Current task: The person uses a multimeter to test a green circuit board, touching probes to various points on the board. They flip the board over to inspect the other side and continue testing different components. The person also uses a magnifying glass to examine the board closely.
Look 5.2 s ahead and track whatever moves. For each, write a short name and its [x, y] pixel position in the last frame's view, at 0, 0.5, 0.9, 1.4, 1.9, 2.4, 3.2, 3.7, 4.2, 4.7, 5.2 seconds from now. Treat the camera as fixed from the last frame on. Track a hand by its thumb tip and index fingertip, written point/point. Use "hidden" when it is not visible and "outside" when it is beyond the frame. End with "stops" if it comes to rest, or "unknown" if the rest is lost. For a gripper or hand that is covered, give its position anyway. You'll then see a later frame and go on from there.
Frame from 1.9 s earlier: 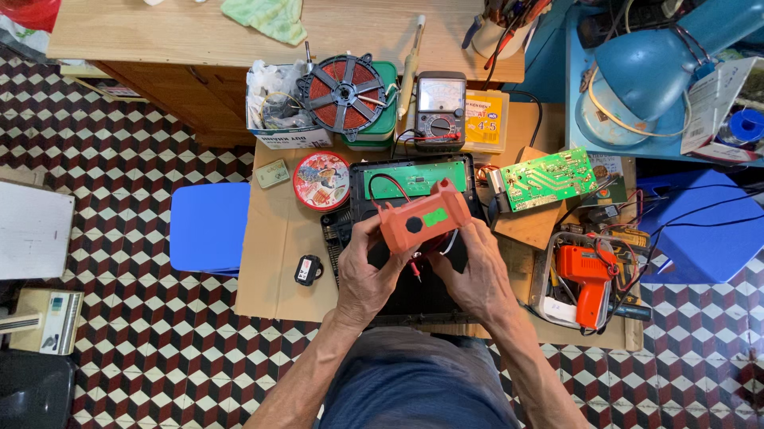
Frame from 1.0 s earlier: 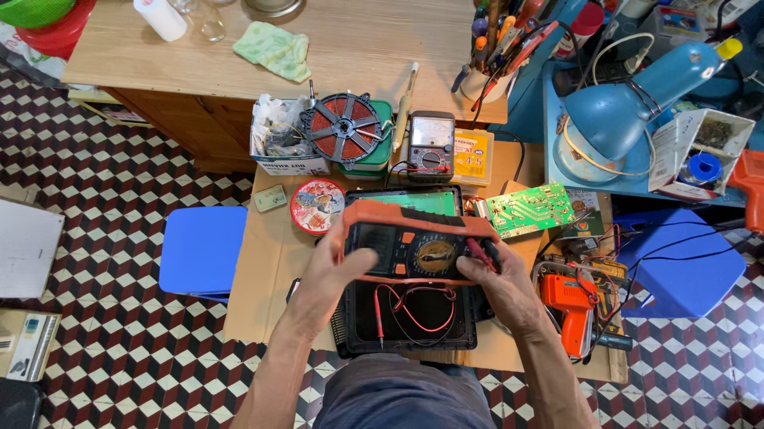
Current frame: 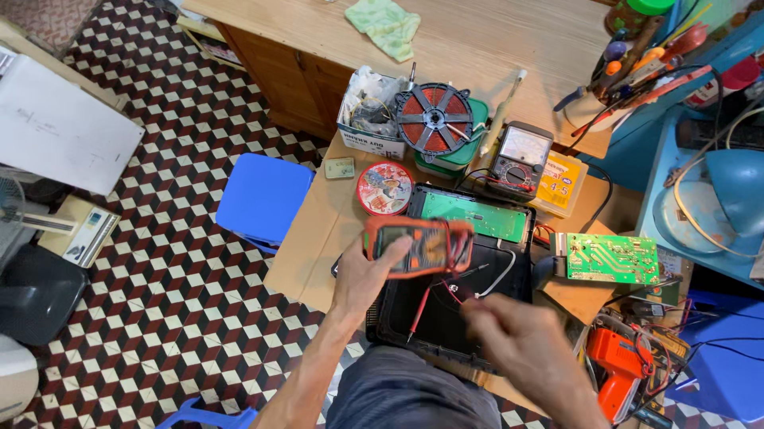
orange digital multimeter with leads: [418, 247] [397, 242] [370, 329] [301, 247] [289, 279] [340, 214] [349, 214] stops
white ribbon cable: [503, 272] [503, 272] [503, 272] [503, 272] [503, 272] [503, 272] [516, 278] [498, 268] [484, 280] [476, 291] [502, 242]
left hand: [409, 238]/[405, 226] [397, 240]/[390, 221] [362, 305]/[378, 277] [281, 261]/[297, 254] [265, 281]/[272, 284] [318, 213]/[320, 220] [484, 301]/[479, 290] [495, 285]/[492, 291] [492, 260]/[472, 263] [486, 268]/[479, 267] [542, 248]/[533, 239]
right hand: [478, 308]/[485, 311] [458, 315]/[471, 313] [523, 236]/[534, 237] [326, 342]/[333, 324] [445, 326]/[453, 300] [514, 386]/[523, 375] [546, 392]/[554, 379] [569, 394]/[569, 377] [567, 375]/[565, 361] [584, 351]/[579, 341] [651, 274]/[651, 266]

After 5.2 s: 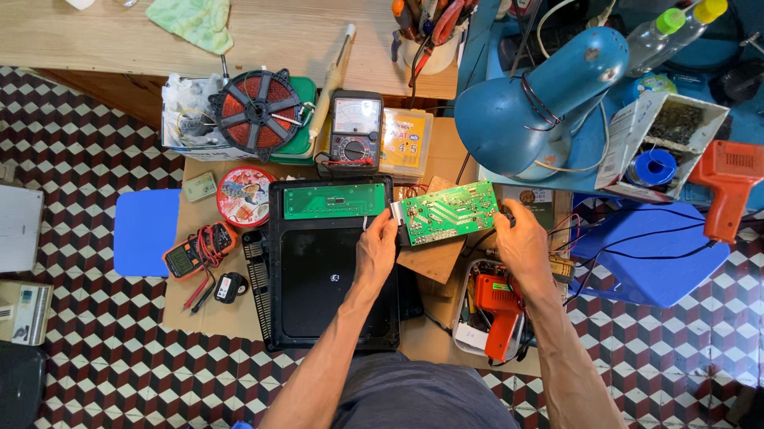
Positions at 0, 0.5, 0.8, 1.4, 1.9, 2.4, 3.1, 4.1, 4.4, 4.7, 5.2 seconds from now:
green circuit board with heatsink: [446, 213] [443, 231] [443, 241] [441, 242] [452, 227] [461, 210] [456, 207] [438, 276] [438, 265] [437, 260] [439, 251]
left hand: [392, 221]/[391, 210] [389, 233]/[392, 225] [386, 238]/[388, 228] [385, 235]/[387, 226] [406, 220]/[397, 199] [413, 200]/[407, 179] [407, 196]/[402, 178] [398, 295]/[390, 289] [397, 280]/[386, 269] [389, 269]/[386, 255] [383, 255]/[386, 239]
right hand: [496, 214]/[502, 202] [495, 235]/[490, 224] [495, 248]/[487, 237] [493, 249]/[485, 240] [501, 247]/[499, 236] [507, 236]/[503, 226] [501, 232]/[498, 221] [483, 261]/[482, 253] [483, 262]/[485, 252] [484, 267]/[485, 264] [487, 258]/[488, 258]

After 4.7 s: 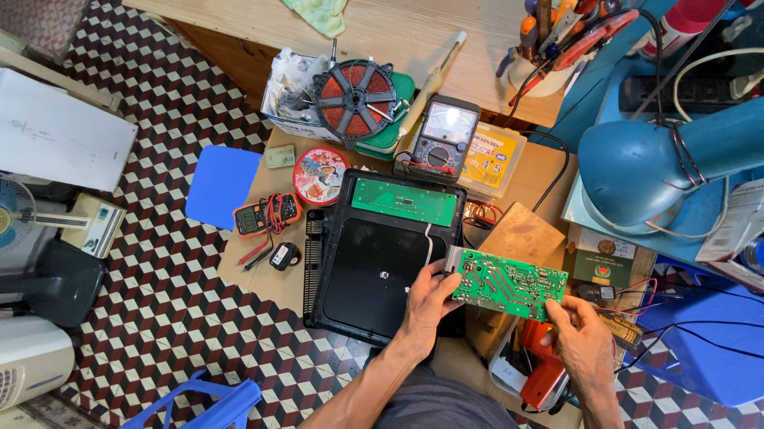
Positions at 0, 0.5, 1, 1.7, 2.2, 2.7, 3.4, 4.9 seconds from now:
green circuit board with heatsink: [509, 284] [510, 275] [516, 268] [517, 264] [523, 261] stops
left hand: [454, 278]/[451, 263] [453, 262]/[457, 248] [472, 254]/[468, 239] [475, 250]/[483, 242] [476, 246]/[482, 242] stops
right hand: [550, 305]/[551, 302] [552, 296]/[551, 296] [553, 300]/[549, 303] [562, 294]/[550, 296] [567, 290]/[553, 289] [572, 283]/[558, 283] stops

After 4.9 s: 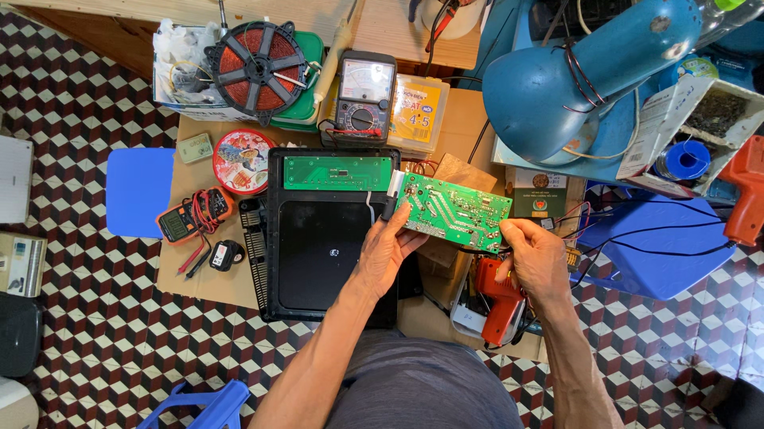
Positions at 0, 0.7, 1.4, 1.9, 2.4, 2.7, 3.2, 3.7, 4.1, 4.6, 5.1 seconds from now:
green circuit board with heatsink: [454, 212] [449, 210] [446, 226] [432, 222] [454, 213] stops
black power adapter: hidden hidden hidden hidden [606, 240] [606, 240] [606, 240] [579, 234] [570, 234] [649, 278] outside
left hand: [403, 210]/[415, 207] [404, 213]/[413, 207] [416, 240]/[408, 220] [403, 229]/[407, 222] [416, 212]/[399, 192] [418, 205]/[396, 184] [408, 188]/[407, 174] [373, 202]/[377, 200] [355, 213]/[360, 208] [593, 293]/[615, 238] [725, 213]/[718, 119]
right hand: [505, 224]/[496, 227] [502, 221]/[491, 224] [507, 234]/[504, 220] [501, 229]/[500, 223] [536, 225]/[522, 227] [589, 218]/[572, 214] [618, 294]/[614, 287] [564, 242]/[574, 229] [557, 236]/[561, 230] [615, 275]/[602, 277] [708, 155]/[737, 136]

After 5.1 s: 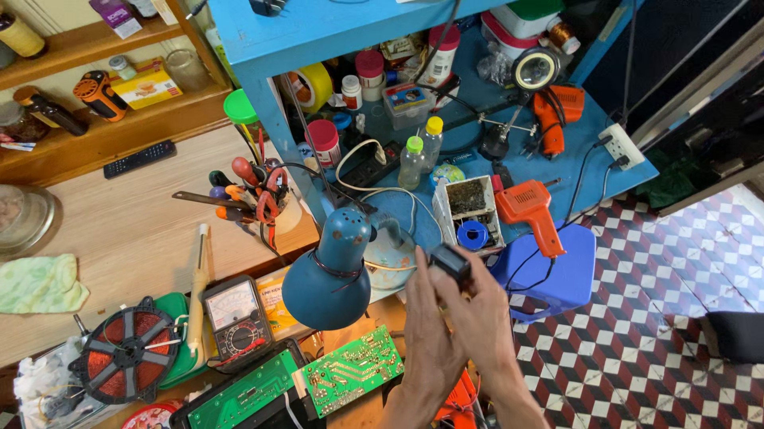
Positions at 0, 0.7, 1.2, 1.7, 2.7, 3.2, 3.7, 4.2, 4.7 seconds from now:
black power adapter: [450, 265] [377, 163] [373, 161] stops
left hand: [469, 306]/[419, 255] [405, 351]/[385, 315] unknown
right hand: [435, 273]/[450, 245] [374, 170]/[387, 151] [374, 170]/[386, 159] [370, 175]/[385, 165] [363, 177]/[377, 164] [389, 187]/[401, 191] [440, 302]/[447, 308] [455, 311]/[445, 309] [473, 398]/[470, 385]

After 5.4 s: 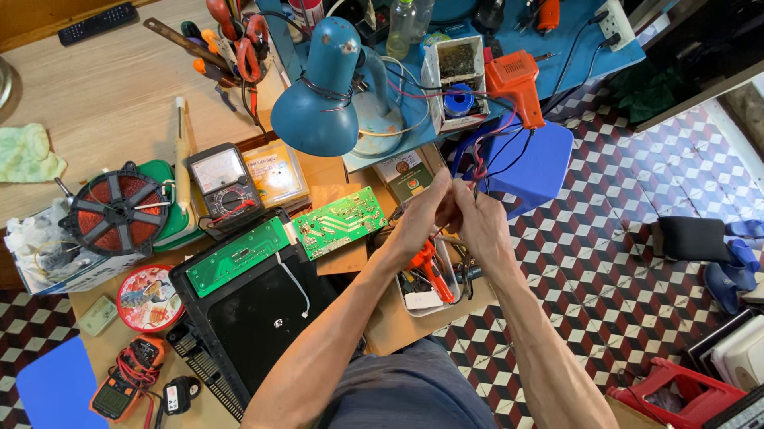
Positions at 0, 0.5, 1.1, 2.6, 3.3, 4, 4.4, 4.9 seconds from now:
grey test probe with red tip and lead: hidden hidden [525, 226] [410, 310] [627, 293] [603, 223] [615, 183] [592, 220]
grey test probe with black tip and lead: hidden hidden [541, 203] [417, 314] [617, 219] [316, 307] [311, 363] [333, 349]
left hand: [438, 173]/[460, 198] [426, 241]/[435, 228] [447, 201]/[451, 188] [331, 216]/[426, 221] [459, 342]/[463, 354] [322, 323]/[309, 299] [306, 370]/[297, 343] [349, 341]/[325, 333]
right hand: [460, 187]/[450, 220] [466, 199]/[453, 229] [527, 173]/[499, 205] [452, 301]/[454, 302] [587, 270]/[583, 270] [562, 233]/[567, 221] [620, 185]/[610, 151] [589, 225]/[583, 212]

